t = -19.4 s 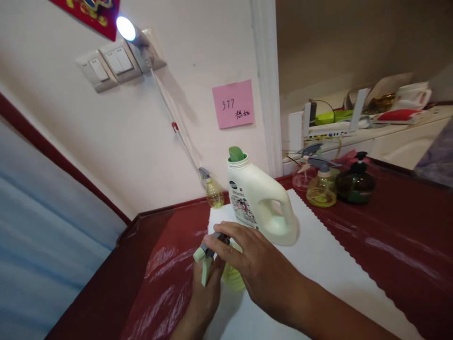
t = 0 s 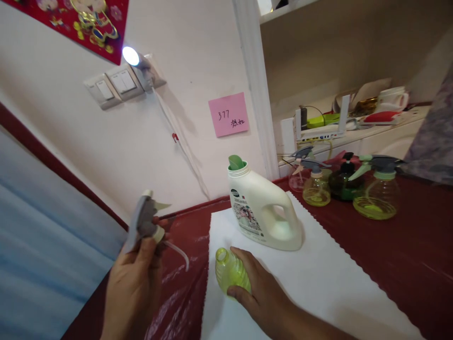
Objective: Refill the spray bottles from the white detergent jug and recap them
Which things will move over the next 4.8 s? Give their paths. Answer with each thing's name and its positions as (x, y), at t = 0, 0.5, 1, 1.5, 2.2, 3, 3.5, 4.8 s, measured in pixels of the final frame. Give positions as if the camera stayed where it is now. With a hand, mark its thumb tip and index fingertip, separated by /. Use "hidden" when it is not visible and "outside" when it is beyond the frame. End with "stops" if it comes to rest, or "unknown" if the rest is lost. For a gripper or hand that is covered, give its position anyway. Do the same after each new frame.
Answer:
yellow ribbed spray bottle: (231, 272) (231, 271) (233, 272) (234, 272) (235, 273) (226, 287) stops
gray spray head with pale trigger: (146, 219) (156, 213) (212, 242) (214, 242) (217, 243) (225, 250) stops
left hand: (153, 230)/(154, 223) (168, 223)/(168, 212) (220, 251)/(219, 243) (220, 252)/(219, 244) (224, 254)/(221, 244) (226, 258)/(228, 244) (235, 262)/(221, 250) (233, 266)/(224, 247)
right hand: (234, 289)/(232, 250) (235, 291)/(231, 250) (233, 291)/(230, 250) (233, 291)/(230, 250) (234, 289)/(229, 249) (222, 242)/(214, 246) (225, 248)/(224, 250) (226, 248)/(223, 249)

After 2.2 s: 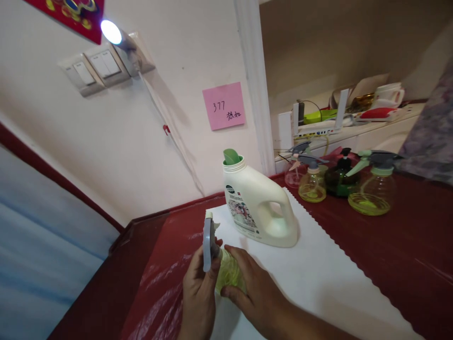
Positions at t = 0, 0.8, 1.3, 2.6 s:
yellow ribbed spray bottle: (229, 272) (219, 289) stops
gray spray head with pale trigger: (210, 242) (214, 252) stops
left hand: (217, 254)/(215, 243) (220, 258)/(222, 244) (229, 263)/(214, 250) (227, 267)/(217, 247)
right hand: (228, 289)/(223, 248) (215, 242)/(206, 246) (219, 248)/(218, 250) (219, 248)/(217, 249)

